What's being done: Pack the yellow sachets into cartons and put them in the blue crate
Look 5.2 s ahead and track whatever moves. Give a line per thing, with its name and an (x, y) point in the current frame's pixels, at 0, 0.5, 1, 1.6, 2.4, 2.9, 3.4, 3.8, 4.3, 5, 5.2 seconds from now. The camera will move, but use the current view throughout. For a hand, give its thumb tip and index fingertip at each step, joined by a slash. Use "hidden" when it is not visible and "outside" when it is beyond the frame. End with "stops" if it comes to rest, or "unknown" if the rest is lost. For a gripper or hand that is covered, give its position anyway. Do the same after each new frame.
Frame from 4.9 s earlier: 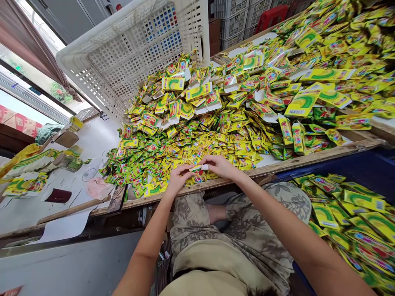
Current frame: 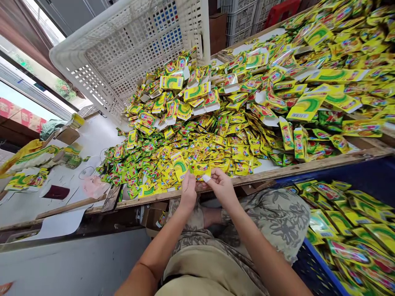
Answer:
yellow-green carton: (180, 168) (180, 168) (181, 166) (194, 168) (190, 174) stops
bunch of yellow and green sachets: (202, 178) (206, 179) (217, 171) (215, 154) (199, 163) (194, 164) (191, 165) hidden hidden hidden hidden
left hand: (194, 175)/(198, 165) (206, 186)/(207, 181) (194, 171)/(177, 158) (190, 171)/(187, 165) (193, 175)/(190, 171) (192, 175)/(189, 172) (194, 176)/(194, 172) (191, 176)/(192, 169) (192, 177)/(192, 170) (194, 178)/(193, 170) (195, 177)/(193, 168)
right hand: (203, 177)/(210, 177) (207, 185)/(201, 168) (215, 174)/(216, 164) (213, 158)/(217, 145) (204, 166)/(198, 164) (199, 166)/(191, 159) (195, 164)/(182, 161) (195, 163)/(188, 164) (195, 166)/(192, 168) (196, 170)/(192, 167) (197, 173)/(193, 171)

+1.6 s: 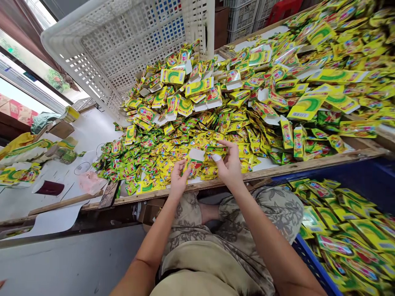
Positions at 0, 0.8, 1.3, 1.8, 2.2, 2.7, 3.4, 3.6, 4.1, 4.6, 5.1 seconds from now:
yellow-green carton: (194, 165) (191, 171) (190, 170) (191, 171) (188, 170) (188, 172) (189, 171) (190, 171) stops
bunch of yellow and green sachets: (216, 151) (199, 160) (195, 161) (191, 162) hidden hidden hidden hidden hidden hidden hidden
left hand: (191, 168)/(187, 162) (193, 172)/(190, 168) (192, 172)/(189, 169) (194, 172)/(194, 168) (191, 173)/(191, 166) (192, 173)/(191, 167) (194, 175)/(193, 166) (195, 174)/(193, 165) (193, 169)/(193, 163) (187, 164)/(186, 163) (188, 166)/(187, 164)
right hand: (214, 155)/(219, 142) (204, 163)/(198, 160) (199, 163)/(191, 156) (195, 161)/(182, 158) (195, 160)/(188, 161) (195, 163)/(191, 165) (196, 167)/(191, 164) (197, 170)/(193, 168) (195, 165)/(195, 161) (195, 164)/(193, 165) (195, 164)/(192, 164)

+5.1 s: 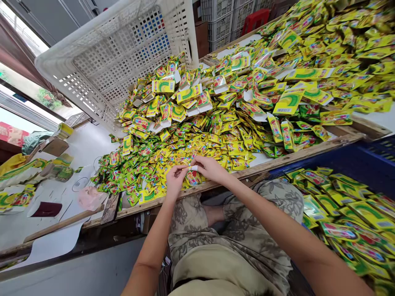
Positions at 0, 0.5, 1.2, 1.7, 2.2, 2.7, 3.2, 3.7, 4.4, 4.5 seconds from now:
bunch of yellow and green sachets: hidden hidden hidden hidden hidden hidden hidden (187, 151) (190, 169) (192, 169)
left hand: (188, 169)/(187, 167) (187, 171)/(186, 169) (188, 170)/(187, 170) (188, 175)/(189, 172) (193, 172)/(190, 166) (190, 172)/(190, 169) (153, 156)/(150, 150) (148, 148)/(144, 145) (182, 163)/(185, 162) (184, 164)/(186, 162)
right hand: (195, 167)/(192, 167) (194, 167)/(192, 169) (196, 167)/(190, 167) (197, 171)/(190, 169) (197, 168)/(193, 162) (293, 182)/(276, 161) (183, 162)/(178, 158) (186, 154)/(184, 152) (194, 169)/(197, 168) (196, 168)/(199, 167)

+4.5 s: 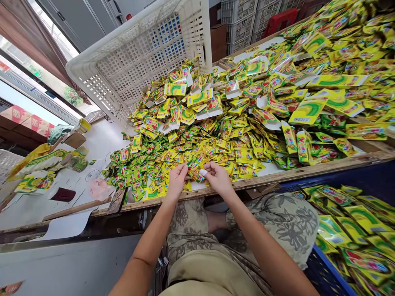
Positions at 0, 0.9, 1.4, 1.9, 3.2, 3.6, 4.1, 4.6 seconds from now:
bunch of yellow and green sachets: (196, 172) (195, 173) (195, 176) (196, 178) (204, 178) (205, 176) (213, 175) (201, 183)
yellow-green carton: hidden hidden hidden hidden (182, 147) (187, 151) (191, 166) (189, 171)
left hand: (188, 166)/(191, 164) (200, 179)/(197, 170) (201, 180)/(198, 173) (204, 183)/(201, 178) (170, 152)/(174, 146) (191, 161)/(184, 147) (183, 173)/(190, 158) (192, 173)/(184, 163)
right hand: (200, 171)/(203, 171) (205, 175)/(199, 176) (204, 175)/(196, 176) (203, 175)/(198, 174) (206, 177)/(205, 175) (207, 175)/(206, 173) (214, 172)/(211, 170) (202, 182)/(202, 180)

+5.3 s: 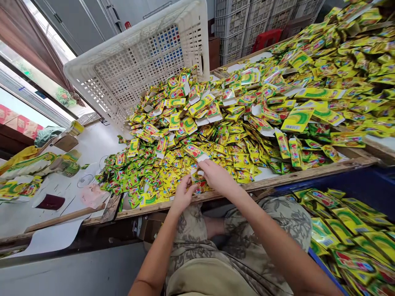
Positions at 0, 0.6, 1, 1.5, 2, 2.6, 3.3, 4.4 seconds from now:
left hand: (198, 185)/(198, 175) (198, 184)/(198, 175) (199, 185)/(196, 175) (201, 185)/(197, 178) (201, 184)/(197, 179) (202, 186)/(197, 179) (189, 175)/(197, 174) (193, 175)/(191, 176)
right hand: (203, 172)/(198, 171) (201, 172)/(195, 172) (198, 177)/(195, 180) (198, 174)/(194, 176) (205, 172)/(198, 172) (201, 177)/(196, 178) (197, 177)/(198, 176) (198, 173)/(196, 175)

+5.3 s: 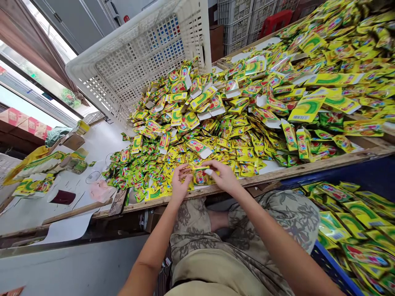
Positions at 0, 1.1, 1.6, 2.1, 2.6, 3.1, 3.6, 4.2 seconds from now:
bunch of green sachets: hidden (152, 177) (190, 181) (196, 191) (205, 188) (194, 189) (195, 185) (215, 183)
left hand: (191, 173)/(189, 165) (158, 175)/(156, 171) (188, 185)/(184, 173) (192, 185)/(192, 186) (157, 169)/(149, 169) (177, 176)/(176, 174) (184, 175)/(182, 173) (203, 170)/(197, 167)
right hand: (208, 168)/(203, 165) (205, 172)/(203, 167) (191, 185)/(194, 179) (197, 191)/(205, 190) (206, 188)/(204, 186) (192, 190)/(196, 185) (195, 188)/(202, 186) (214, 183)/(219, 180)

